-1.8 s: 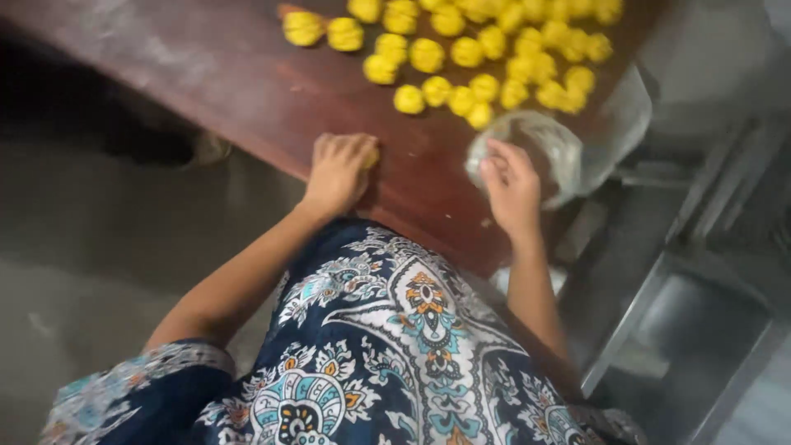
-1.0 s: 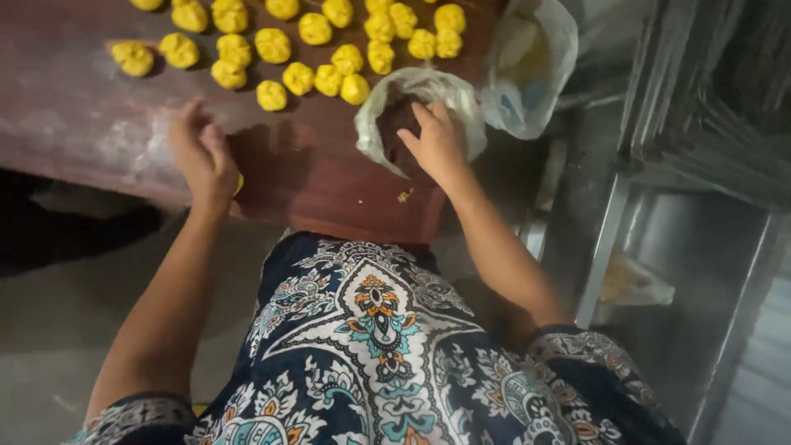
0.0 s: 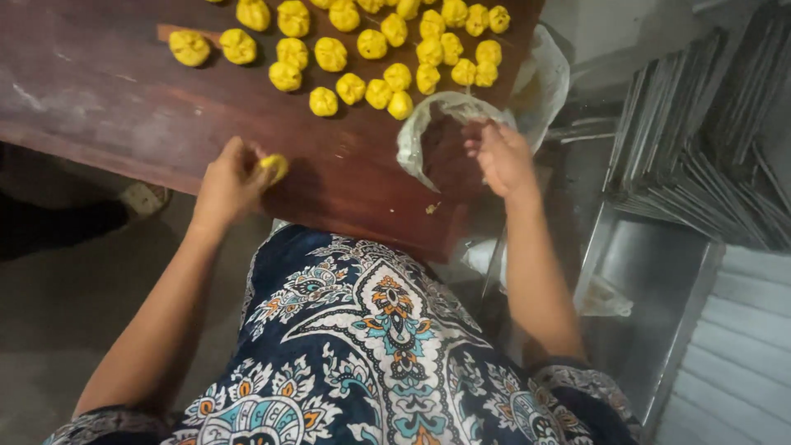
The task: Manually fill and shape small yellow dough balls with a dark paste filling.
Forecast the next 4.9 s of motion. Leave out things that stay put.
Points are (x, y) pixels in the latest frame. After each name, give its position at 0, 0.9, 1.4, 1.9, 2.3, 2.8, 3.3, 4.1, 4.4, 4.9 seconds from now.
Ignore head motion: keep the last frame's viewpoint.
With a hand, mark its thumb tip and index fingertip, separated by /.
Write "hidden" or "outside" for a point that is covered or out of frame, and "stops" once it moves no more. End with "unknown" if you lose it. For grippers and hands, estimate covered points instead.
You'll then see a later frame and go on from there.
yellow dough piece: (273, 168) (381, 168) (383, 164) (364, 180) (341, 181) (336, 182) hidden hidden hidden hidden
clear plastic bag of dark paste: (455, 142) (455, 142) (455, 142) (455, 142) (455, 142) (455, 142) (455, 142) (455, 142) (455, 142) (479, 152)
left hand: (279, 168)/(259, 168) (381, 164)/(381, 145) (382, 163)/(383, 142) (366, 194)/(364, 168) (333, 205)/(330, 155) (339, 195)/(333, 162) (336, 192)/(336, 184) (331, 48)/outside (401, 185)/(413, 154) (420, 181)/(422, 146)
right hand: (489, 128)/(475, 122) (397, 171)/(396, 162) (397, 186)/(395, 153) (376, 189)/(375, 170) (351, 193)/(350, 173) (348, 192)/(345, 177) (382, 209)/(379, 199) (475, 191)/(479, 183) (517, 188)/(515, 185) (533, 177)/(528, 178)

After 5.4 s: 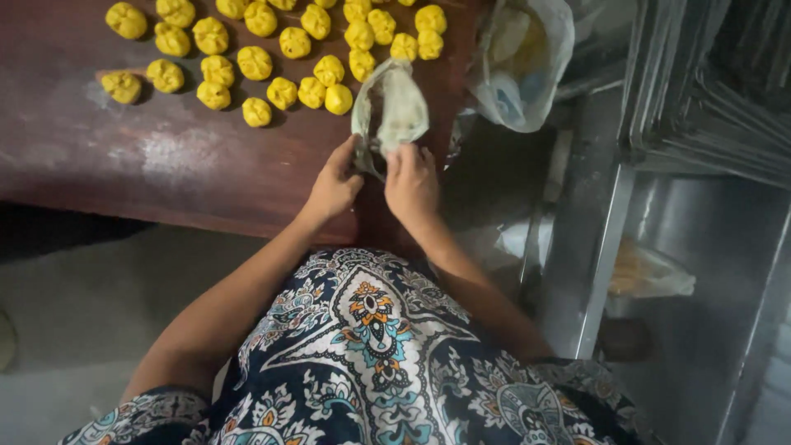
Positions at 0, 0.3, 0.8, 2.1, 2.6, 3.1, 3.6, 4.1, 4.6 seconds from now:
clear plastic bag of dark paste: (389, 117) (407, 118) (457, 52) stops
yellow dough piece: hidden hidden hidden hidden hidden outside (210, 117) (232, 121) (162, 91)
yellow dough piece: hidden hidden hidden hidden hidden hidden hidden (248, 109) (190, 104)
yellow dough piece: hidden hidden hidden hidden hidden hidden (219, 109) (258, 116) (268, 45)
yellow dough piece: hidden hidden hidden hidden hidden hidden hidden (248, 118) (339, 55)
yellow dough piece: hidden hidden hidden hidden hidden hidden (211, 65) (258, 91) (320, 88)
left hand: (356, 178)/(353, 135) (354, 169)/(351, 133) (308, 165)/(295, 133) outside unknown
right hand: (390, 153)/(398, 149) (447, 137)/(445, 140) (360, 204)/(372, 160) (431, 67)/(442, 46) (467, 78)/(478, 64) (451, 87)/(457, 73) (400, 96)/(402, 80) (287, 112)/(284, 83) (368, 105)/(368, 97)

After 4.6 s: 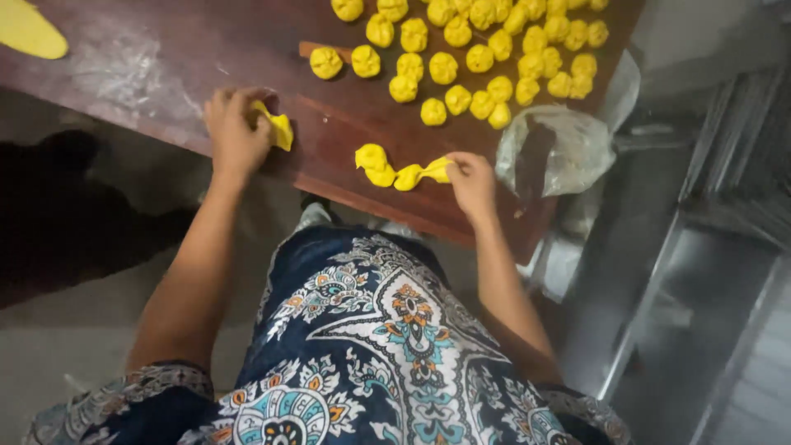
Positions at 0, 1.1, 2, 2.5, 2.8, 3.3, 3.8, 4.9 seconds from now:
yellow dough piece: (258, 114) (230, 94) (285, 118) (205, 80) (320, 121) (278, 94) (304, 108) (360, 175)
yellow dough piece: (281, 131) (246, 119) (304, 139) (252, 89) (336, 146) (366, 111) (302, 116) (302, 116)
yellow dough piece: (370, 157) (370, 157) (386, 161) (404, 149) (404, 149) (409, 145) (412, 142) (388, 122)
yellow dough piece: (439, 169) (504, 155) stops
left hand: (259, 113)/(252, 89) (317, 118)/(299, 81) (283, 121)/(272, 82) (224, 88)/(200, 72) (317, 132)/(314, 104) (266, 102)/(253, 69) (297, 110)/(291, 88) (359, 187)/(365, 157)
right hand: (448, 167)/(449, 158) (392, 183)/(402, 158) (388, 174)/(402, 133) (387, 132)/(383, 119) (318, 155)/(328, 91) (343, 121)/(369, 78) (411, 151)/(419, 134) (465, 190)/(471, 176)

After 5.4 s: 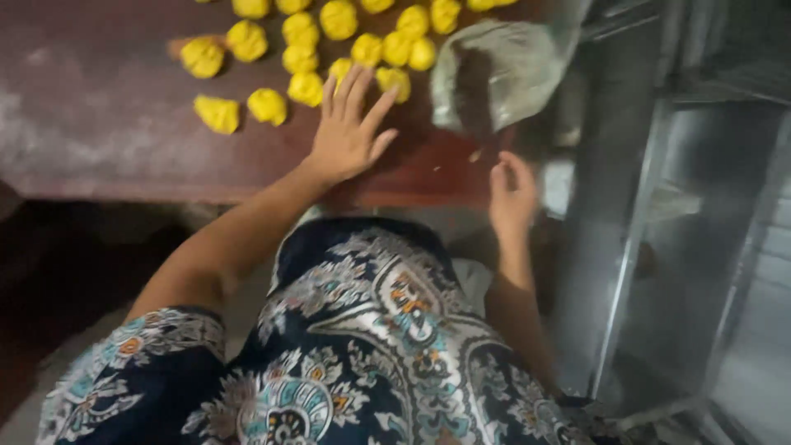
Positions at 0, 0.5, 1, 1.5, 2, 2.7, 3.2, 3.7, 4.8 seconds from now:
clear plastic bag of dark paste: (497, 78) (497, 78) (469, 89) (491, 82) (470, 85) (458, 80) stops
yellow dough piece: (287, 154) (298, 155) (309, 155) (333, 157) (314, 159) (352, 136) (375, 139) (370, 162) (355, 164)
left hand: (388, 137)/(388, 91) (356, 136)/(353, 98) (307, 158)/(300, 125) (323, 162)/(315, 144) (308, 160)/(297, 147) (340, 134)/(340, 112) (375, 139)/(373, 120) (360, 163)/(360, 146) (346, 165)/(337, 145)
right hand: (497, 169)/(503, 155) (463, 95)/(474, 85) (461, 100)/(469, 67) (489, 86)/(497, 73) (488, 87)/(487, 77) (387, 138)/(384, 126) (387, 163)/(383, 126) (374, 175)/(370, 147) (366, 170)/(361, 157)

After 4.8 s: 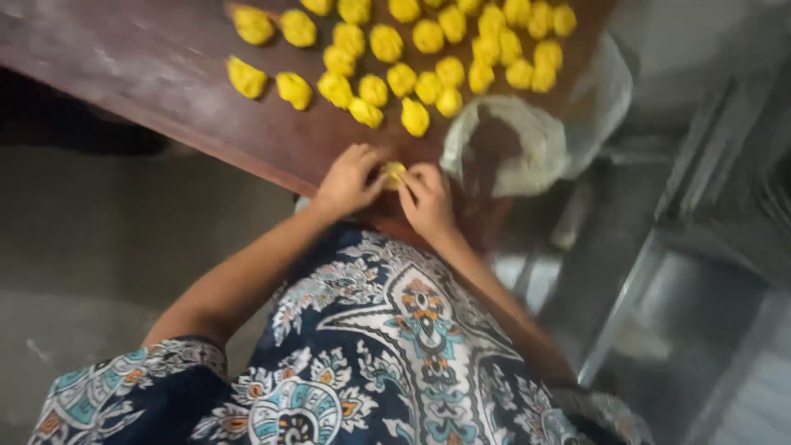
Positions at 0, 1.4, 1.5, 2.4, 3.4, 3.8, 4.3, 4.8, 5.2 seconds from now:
clear plastic bag of dark paste: (504, 146) (504, 146) (504, 146) (515, 133) (506, 125) stops
yellow dough piece: (293, 89) (351, 158) (332, 152) (360, 151) (444, 148) (420, 156) (417, 167) (407, 165) (401, 163)
left hand: (385, 173)/(385, 153) (357, 173)/(358, 141) (359, 153)/(349, 112) (372, 115)/(372, 80) (445, 145)/(452, 131) (422, 150)/(426, 136) (413, 165)/(417, 152) (403, 175)/(409, 157) (397, 156)/(397, 130)
right hand: (400, 184)/(400, 171) (478, 183)/(475, 173) (489, 181)/(486, 172) (515, 133)/(526, 125) (455, 164)/(475, 145) (434, 174)/(444, 143) (420, 177)/(428, 154) (413, 174)/(416, 161) (418, 184)/(423, 161)

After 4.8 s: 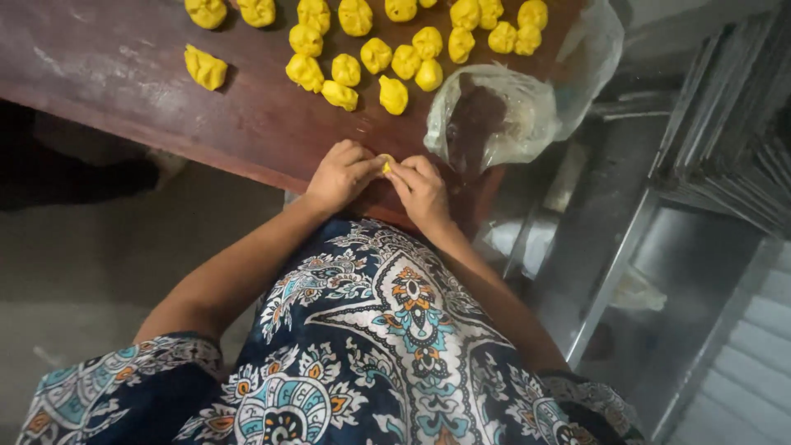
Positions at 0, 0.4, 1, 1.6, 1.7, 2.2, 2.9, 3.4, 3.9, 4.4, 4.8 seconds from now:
yellow dough piece: (205, 68) (205, 68) (261, 113) (311, 153) (314, 153) (330, 150) (332, 153) (325, 128) (361, 130) (358, 128) (419, 131)
yellow dough piece: (386, 166) (379, 164) (246, 59) (255, 47) stops
left hand: (379, 177)/(384, 159) (370, 159)/(368, 132) (241, 72)/(226, 50) (326, 171)/(315, 126) (340, 140)/(324, 90) (324, 94)/(313, 62) (318, 155)/(316, 132) (320, 133)/(318, 111) (351, 126)/(350, 118) (349, 124)/(349, 114) (409, 125)/(418, 116)
right hand: (389, 176)/(391, 163) (395, 186)/(398, 162) (403, 182)/(401, 168) (446, 170)/(444, 159) (459, 170)/(457, 157) (496, 143)/(500, 131) (509, 116)/(514, 106) (525, 105)/(526, 95) (508, 126)/(510, 109) (532, 120)/(528, 115) (440, 142)/(447, 126)

